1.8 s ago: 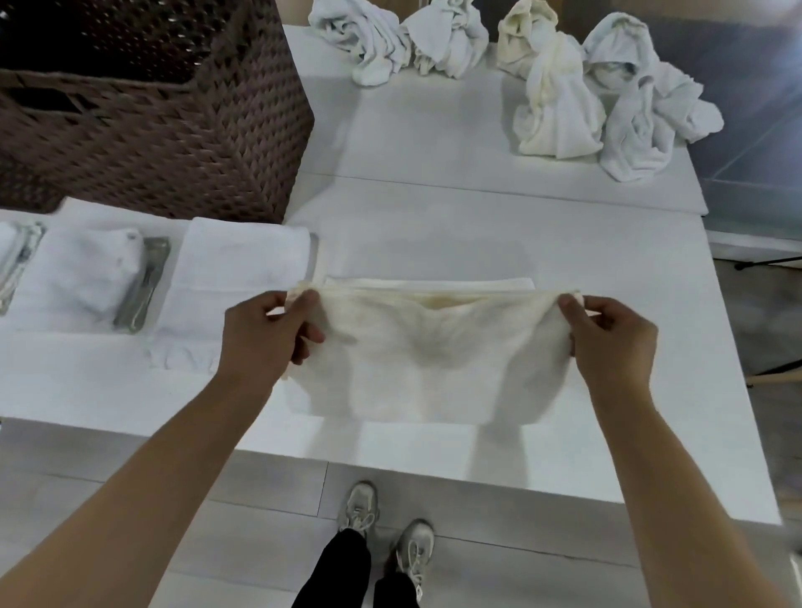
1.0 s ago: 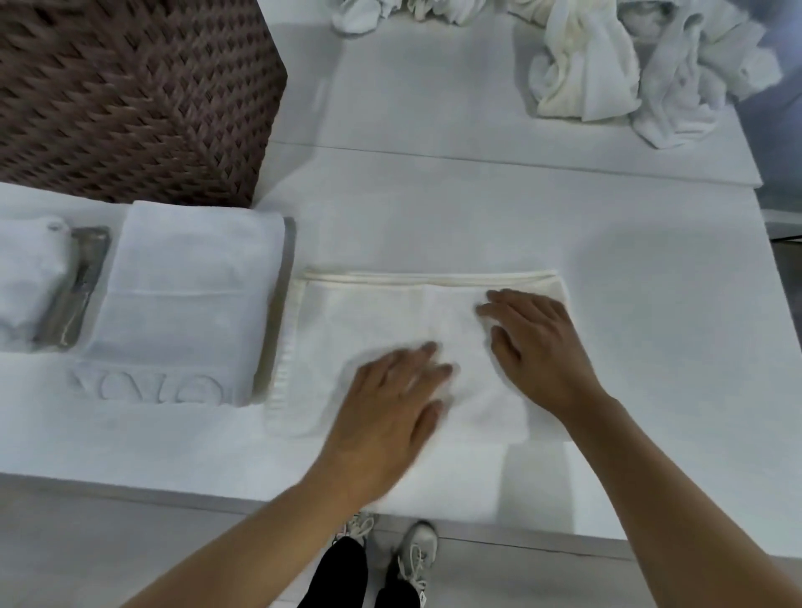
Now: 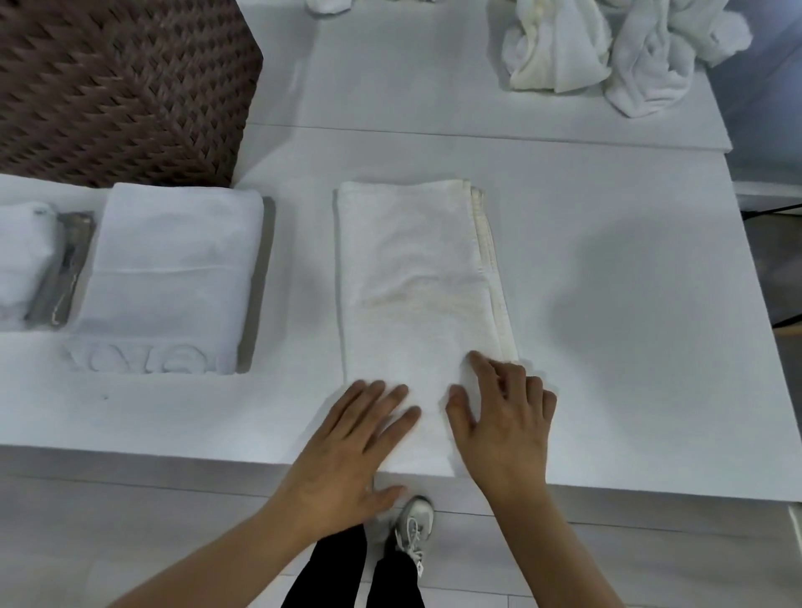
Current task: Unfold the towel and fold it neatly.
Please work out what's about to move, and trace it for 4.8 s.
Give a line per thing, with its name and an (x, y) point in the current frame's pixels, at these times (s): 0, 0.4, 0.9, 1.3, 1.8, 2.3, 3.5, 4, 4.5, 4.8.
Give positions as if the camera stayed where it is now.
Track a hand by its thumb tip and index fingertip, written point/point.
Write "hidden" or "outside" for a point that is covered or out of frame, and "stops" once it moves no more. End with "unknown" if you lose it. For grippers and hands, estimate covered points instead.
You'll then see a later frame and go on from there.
off-white towel: (426, 328) (421, 341) (411, 373) (410, 344) (411, 335) (412, 344) (183, 345) (31, 344) outside outside
left hand: (403, 479)/(410, 409) (380, 476)/(394, 448) (321, 382)/(322, 395) (348, 369)/(343, 352) (332, 314)/(322, 325) (337, 336)/(315, 336) outside outside outside outside
right hand: (463, 388)/(477, 363) (473, 397)/(462, 377) (489, 395)/(493, 411) (465, 347)/(458, 336) (460, 303)/(461, 305) (474, 338)/(499, 349) outside outside outside outside

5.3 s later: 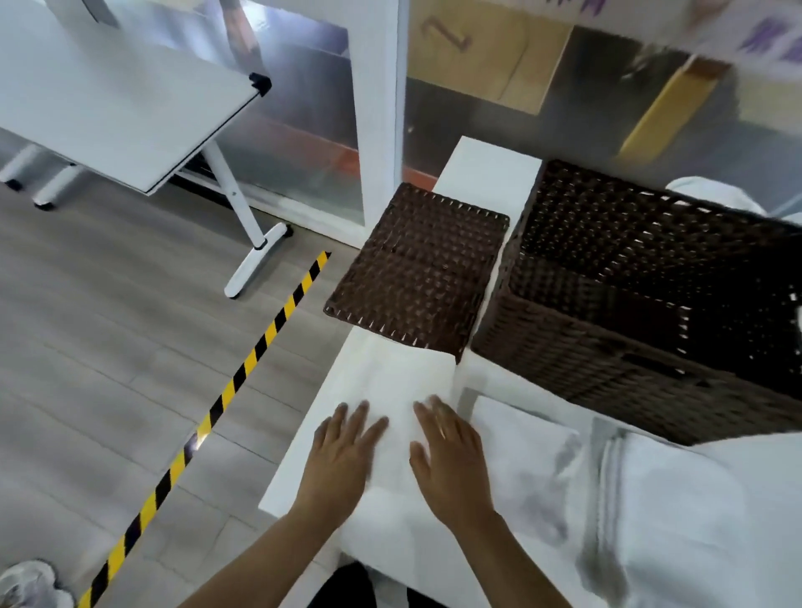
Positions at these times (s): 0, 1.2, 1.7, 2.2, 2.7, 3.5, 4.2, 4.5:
off-white towel: (395, 414) (382, 361) stops
left hand: (356, 487)/(379, 432) outside outside outside outside outside outside outside
right hand: (416, 444)/(420, 404) outside outside outside outside outside outside outside

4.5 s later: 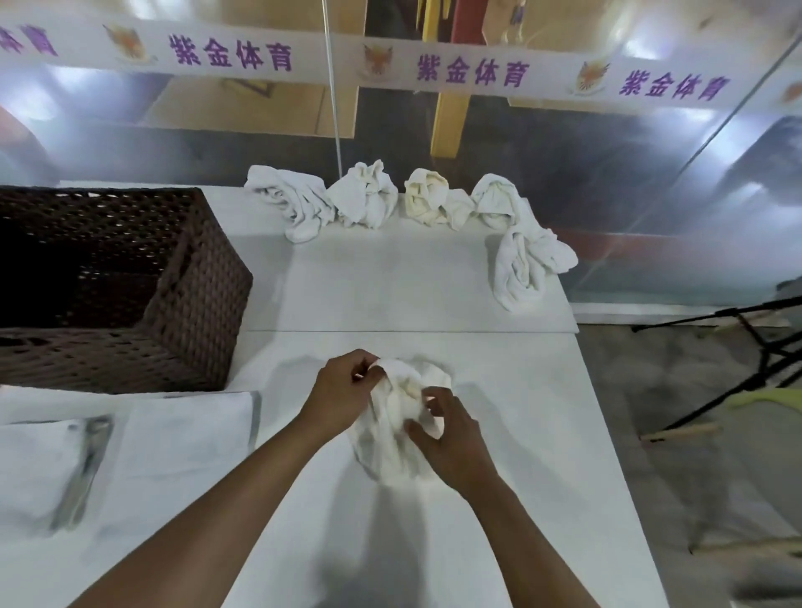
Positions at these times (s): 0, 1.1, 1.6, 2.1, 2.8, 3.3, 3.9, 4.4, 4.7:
cream yellow-stained towel: (399, 420) (344, 409) (363, 419) (344, 251) outside (372, 403) (370, 521) (383, 455) (382, 447)
left hand: (379, 368)/(384, 375) (196, 177)/(207, 206) (265, 28)/(278, 78) outside outside (142, 374)/(163, 395) (214, 468)/(212, 508) (265, 378)/(270, 386) (280, 363)/(284, 368)
right hand: (407, 426)/(421, 399) (515, 177)/(517, 166) (345, 268)/(388, 215) (540, 122)/(553, 127) outside (616, 416)/(591, 413) (522, 451)/(517, 469) (494, 364)/(490, 378) (479, 356)/(474, 363)

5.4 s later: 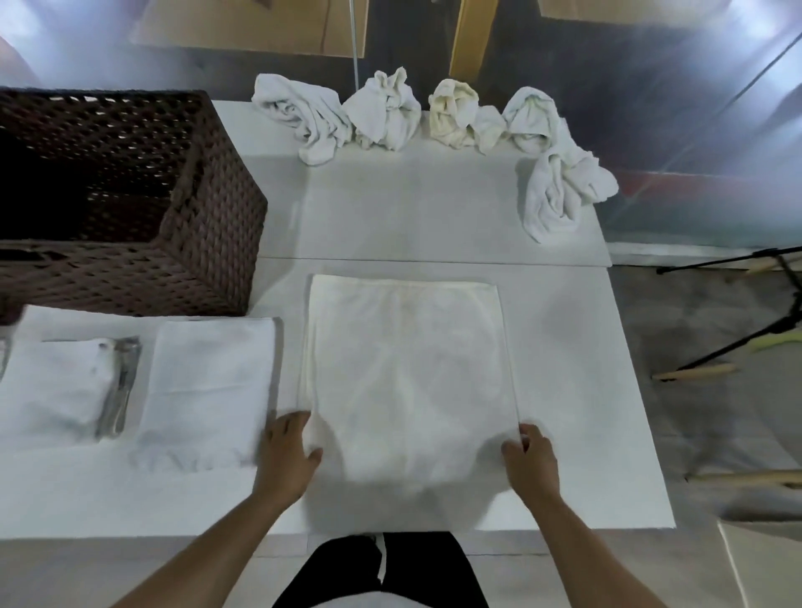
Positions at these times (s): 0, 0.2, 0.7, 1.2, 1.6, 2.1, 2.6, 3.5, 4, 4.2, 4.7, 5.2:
cream yellow-stained towel: (407, 399) (409, 403) (421, 449) (438, 477) (434, 440) (424, 420) (426, 432) (416, 440) (414, 472) (405, 454) (400, 443) (406, 513)
left hand: (317, 454)/(304, 421) (300, 478)/(292, 473) (302, 553)/(299, 563) (296, 550)/(301, 536) (315, 422)/(310, 410) (364, 419)/(342, 387) (428, 460)/(420, 428) (410, 542)/(409, 517) (365, 460)/(367, 466) (355, 425)/(347, 425) (359, 456)/(332, 441) (354, 517)/(338, 506)
right hand: (510, 450)/(508, 437) (516, 485)/(516, 495) (537, 552)/(536, 556) (587, 506)/(584, 500) (551, 386)/(547, 378) (504, 382)/(517, 355) (477, 432)/(480, 414) (462, 483)/(455, 482) (472, 486)/(452, 486) (451, 444)/(449, 449) (439, 427)/(449, 421) (447, 499)/(447, 507)

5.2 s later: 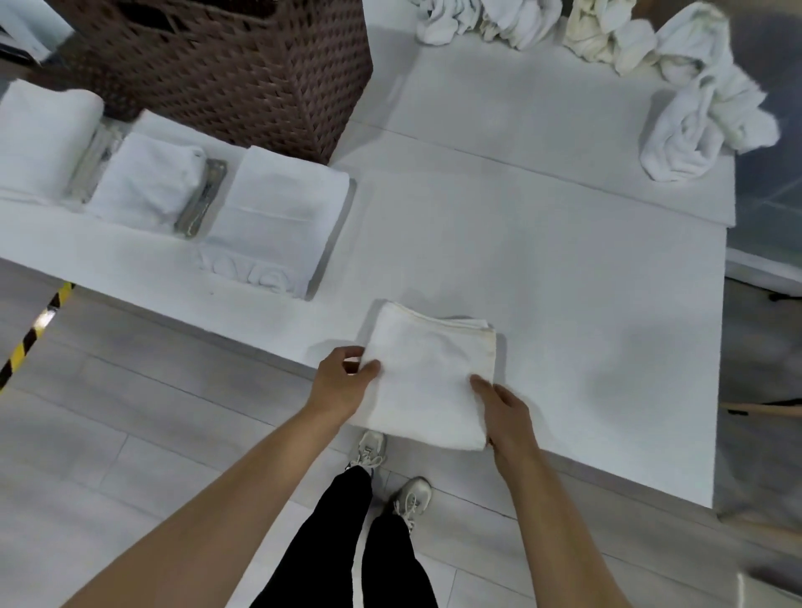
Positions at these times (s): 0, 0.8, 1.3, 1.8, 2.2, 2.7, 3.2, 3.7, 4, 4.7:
cream yellow-stained towel: (426, 379) (307, 290) (189, 231) (176, 188) (179, 192) (174, 184) stops
left hand: (377, 361)/(364, 351) (200, 283)/(194, 270) (60, 203)/(67, 184) (70, 159)/(72, 139) (106, 203)/(112, 181) (97, 175)/(103, 152) (169, 122)/(188, 99) (395, 180)/(413, 157) (492, 165)/(506, 148) (646, 144)/(653, 138)
right hand: (471, 377)/(468, 388) (326, 262)/(329, 279) (174, 195)/(184, 207) (154, 162)/(164, 164) (151, 193)/(161, 162) (139, 172)/(150, 138) (252, 143)/(267, 103) (471, 218)/(491, 182) (554, 211)/(572, 179) (701, 182)/(711, 163)

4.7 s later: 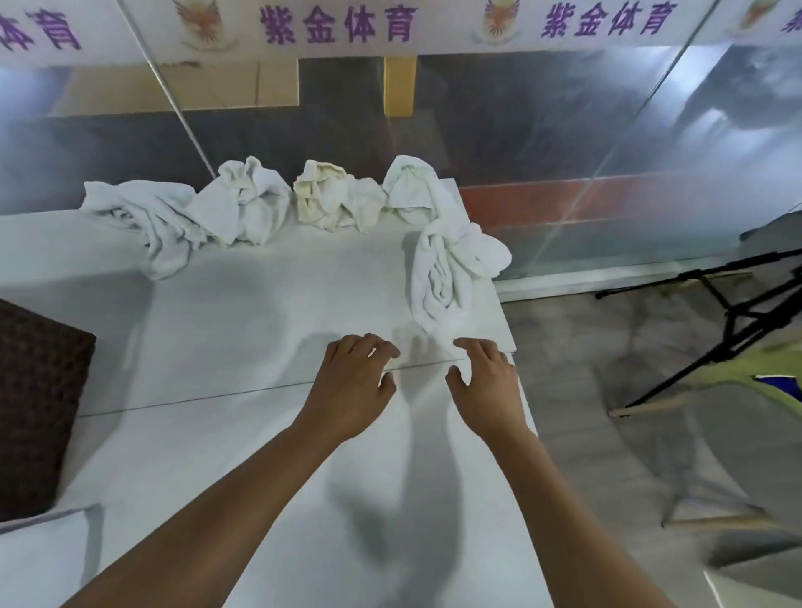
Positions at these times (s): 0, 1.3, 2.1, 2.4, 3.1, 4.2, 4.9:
white towel: (451, 270) (416, 383) (341, 459) (293, 529) (209, 527) outside outside
left hand: (383, 377)/(391, 358) (390, 491)/(393, 464) outside/(350, 513) outside unknown
right hand: (455, 373)/(457, 347) (462, 370)/(474, 341) (344, 483)/(351, 492) outside outside/(350, 580) unknown

